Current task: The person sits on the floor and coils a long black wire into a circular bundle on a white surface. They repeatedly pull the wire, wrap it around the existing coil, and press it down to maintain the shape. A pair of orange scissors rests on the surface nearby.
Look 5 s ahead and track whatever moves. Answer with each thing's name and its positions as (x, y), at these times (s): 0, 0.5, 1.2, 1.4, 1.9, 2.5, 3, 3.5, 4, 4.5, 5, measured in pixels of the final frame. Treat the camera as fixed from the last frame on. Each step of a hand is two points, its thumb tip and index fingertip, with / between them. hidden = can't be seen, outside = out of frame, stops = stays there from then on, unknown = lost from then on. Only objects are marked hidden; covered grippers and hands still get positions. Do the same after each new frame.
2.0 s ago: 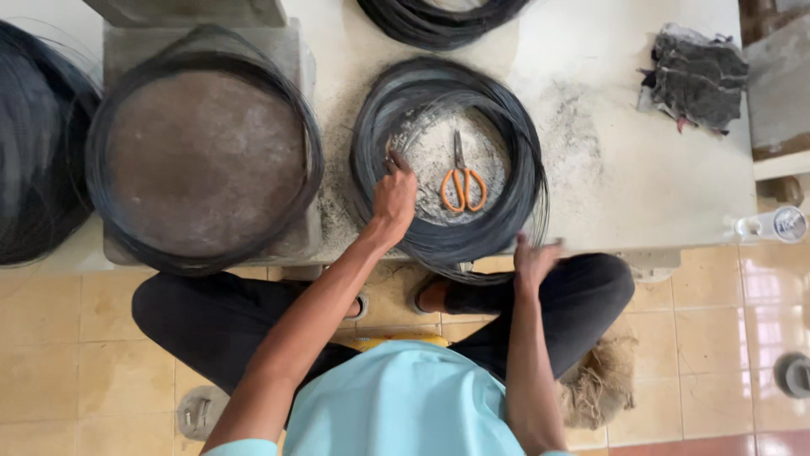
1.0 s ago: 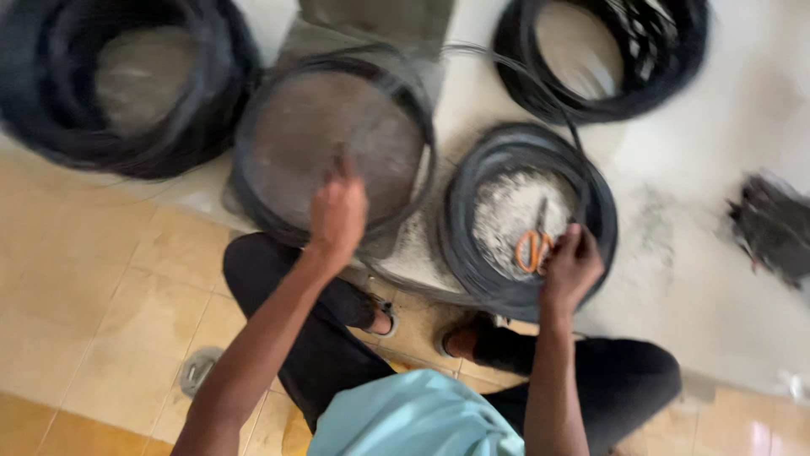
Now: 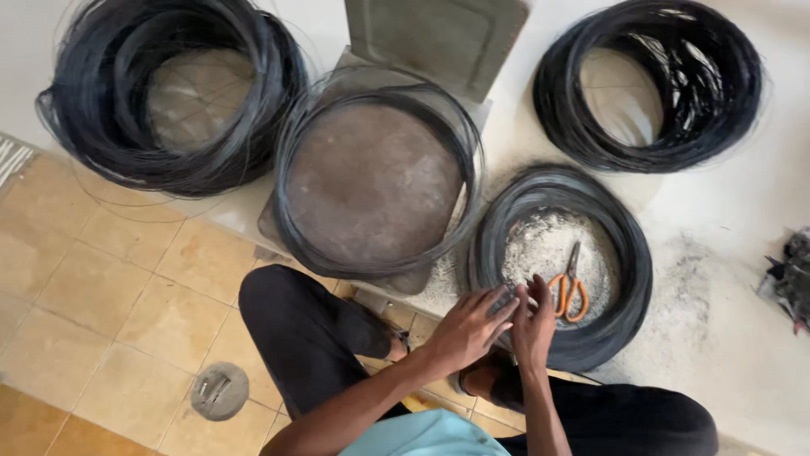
thick coil of black wire: (559, 267) (559, 267) (558, 260) (555, 259) (554, 260) (547, 258) stops
left hand: (512, 325)/(520, 302) (549, 338)/(554, 322) (538, 330)/(535, 307) (528, 326)/(521, 312) (518, 315)/(506, 318) (505, 312)/(515, 303) (510, 312)/(512, 302) (511, 294)/(514, 283) (490, 230)/(476, 220) stops
right hand: (520, 288)/(537, 277) (597, 308)/(566, 290) (579, 322)/(566, 334) (572, 324)/(559, 346) (555, 330)/(556, 335) (561, 325)/(561, 328) (587, 322)/(620, 326) (607, 303)/(638, 304) (616, 295)/(637, 289) (620, 296)/(636, 291) (632, 296)/(643, 286)

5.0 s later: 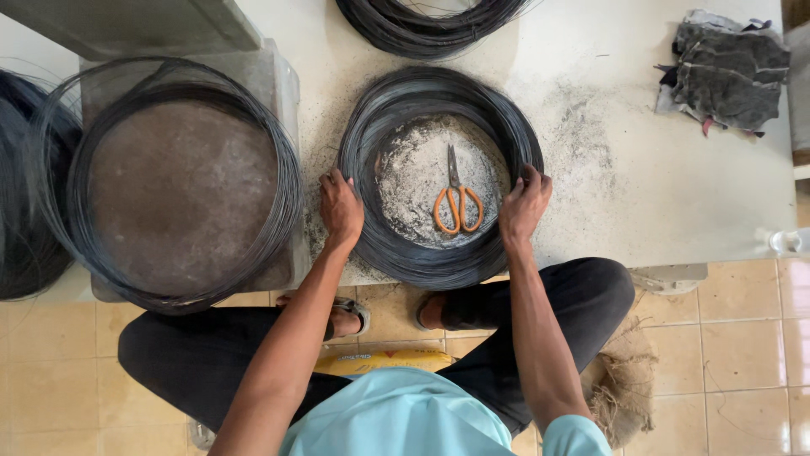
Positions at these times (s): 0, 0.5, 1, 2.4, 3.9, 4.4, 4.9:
left hand: (348, 179)/(338, 175) (357, 160)/(353, 149) (354, 133)/(351, 129) (349, 128)/(350, 124) (471, 253)/(471, 249) (471, 255)/(470, 253) (473, 266)/(469, 258)
right hand: (519, 181)/(524, 167) (521, 181)/(523, 166) (522, 183)/(527, 169) (531, 143)/(532, 141) (511, 202)/(520, 197) (516, 196)/(522, 197) (490, 226)/(499, 231)

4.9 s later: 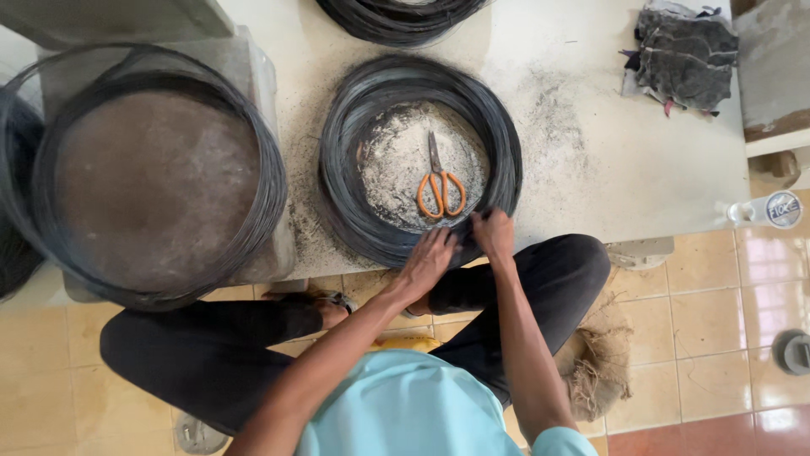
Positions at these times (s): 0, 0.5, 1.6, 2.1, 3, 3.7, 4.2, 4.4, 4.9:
left hand: (457, 250)/(453, 242) (405, 270)/(406, 250) (415, 273)/(426, 268) (400, 264)/(402, 260) (349, 217)/(344, 213) (328, 183)/(323, 179) (331, 141)/(323, 133) (328, 137)/(326, 133) (321, 135)/(323, 132)
right hand: (472, 211)/(481, 216) (464, 212)/(476, 213) (480, 246)/(483, 249) (458, 240)/(461, 244) (407, 237)/(414, 232) (486, 193)/(492, 177) (486, 178)/(500, 157) stops

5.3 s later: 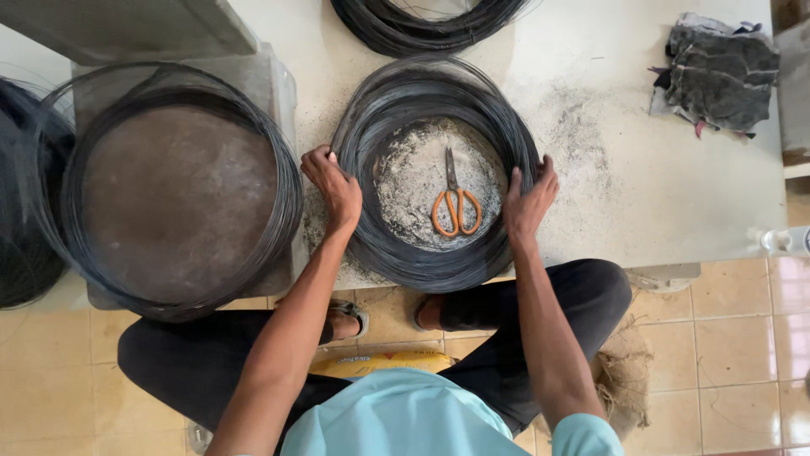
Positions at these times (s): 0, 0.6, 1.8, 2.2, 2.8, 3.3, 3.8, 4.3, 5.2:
left hand: (329, 156)/(333, 152) (327, 156)/(331, 151) (474, 254)/(473, 249) (467, 255)/(469, 254) (465, 267)/(465, 254) (457, 257)/(461, 251) (463, 277)/(458, 264) (452, 256)/(452, 255) (365, 163)/(360, 153)
right hand: (515, 170)/(545, 156) (527, 148)/(532, 142) (525, 158)/(528, 159) (512, 195)/(512, 201) (513, 214)/(514, 214) (511, 212)/(514, 209) (509, 217)/(510, 212) (512, 218)/(518, 211) (513, 232)/(515, 225)

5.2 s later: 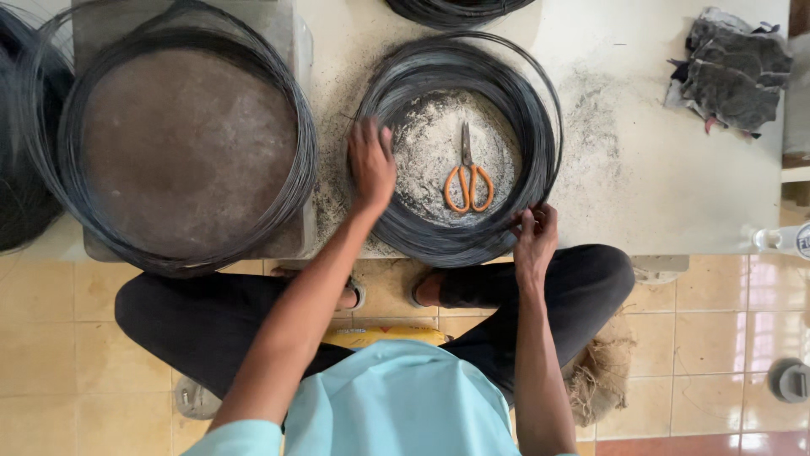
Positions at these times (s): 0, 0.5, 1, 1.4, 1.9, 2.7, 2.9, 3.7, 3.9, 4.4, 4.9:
left hand: (389, 130)/(383, 119) (368, 103)/(369, 101) (368, 109)/(371, 108) (372, 116)/(378, 114) (371, 187)/(366, 155) (373, 193)/(369, 199) (372, 194)/(372, 200) (395, 206)/(402, 176) (396, 202)/(402, 175) (416, 214)/(423, 187) (416, 216)/(426, 187)
right hand: (530, 212)/(532, 206) (527, 204)/(530, 198) (420, 206)/(417, 193) (360, 199)/(364, 190) (368, 198)/(371, 207) (373, 218)/(369, 207) (376, 222)/(377, 217) (380, 215)/(378, 219) (389, 218)/(386, 224) (395, 228)/(399, 237) (401, 223)/(404, 237)

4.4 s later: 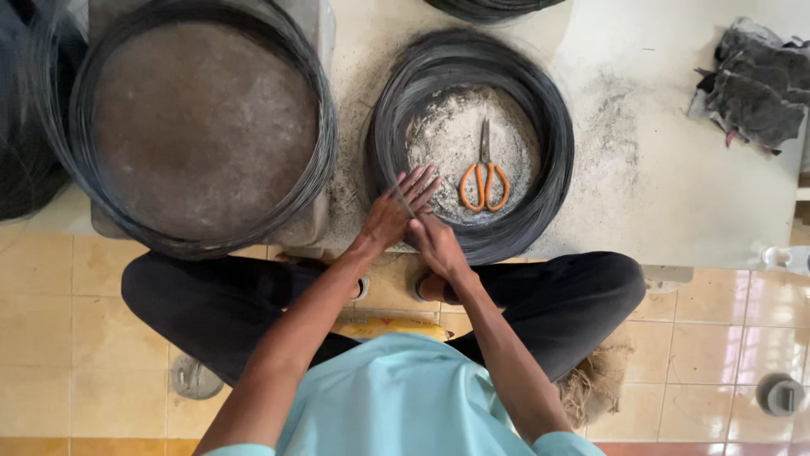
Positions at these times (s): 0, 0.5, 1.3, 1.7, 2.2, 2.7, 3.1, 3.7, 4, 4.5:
left hand: (431, 209)/(440, 181) (431, 211)/(443, 182) (441, 213)/(452, 184) (444, 210)/(454, 183) (430, 213)/(441, 188) (437, 207)/(431, 202) (425, 192)/(424, 193) (449, 198)/(439, 187) (485, 229)/(465, 189) (475, 218)/(469, 204)
right hand: (410, 221)/(413, 231) (415, 216)/(417, 232) (416, 232)/(420, 233) (423, 222)/(423, 226) (417, 238)/(425, 247) (443, 236)/(449, 238) (490, 237)/(454, 247) (479, 222)/(463, 225) (479, 220)/(470, 226) (486, 223)/(472, 228)

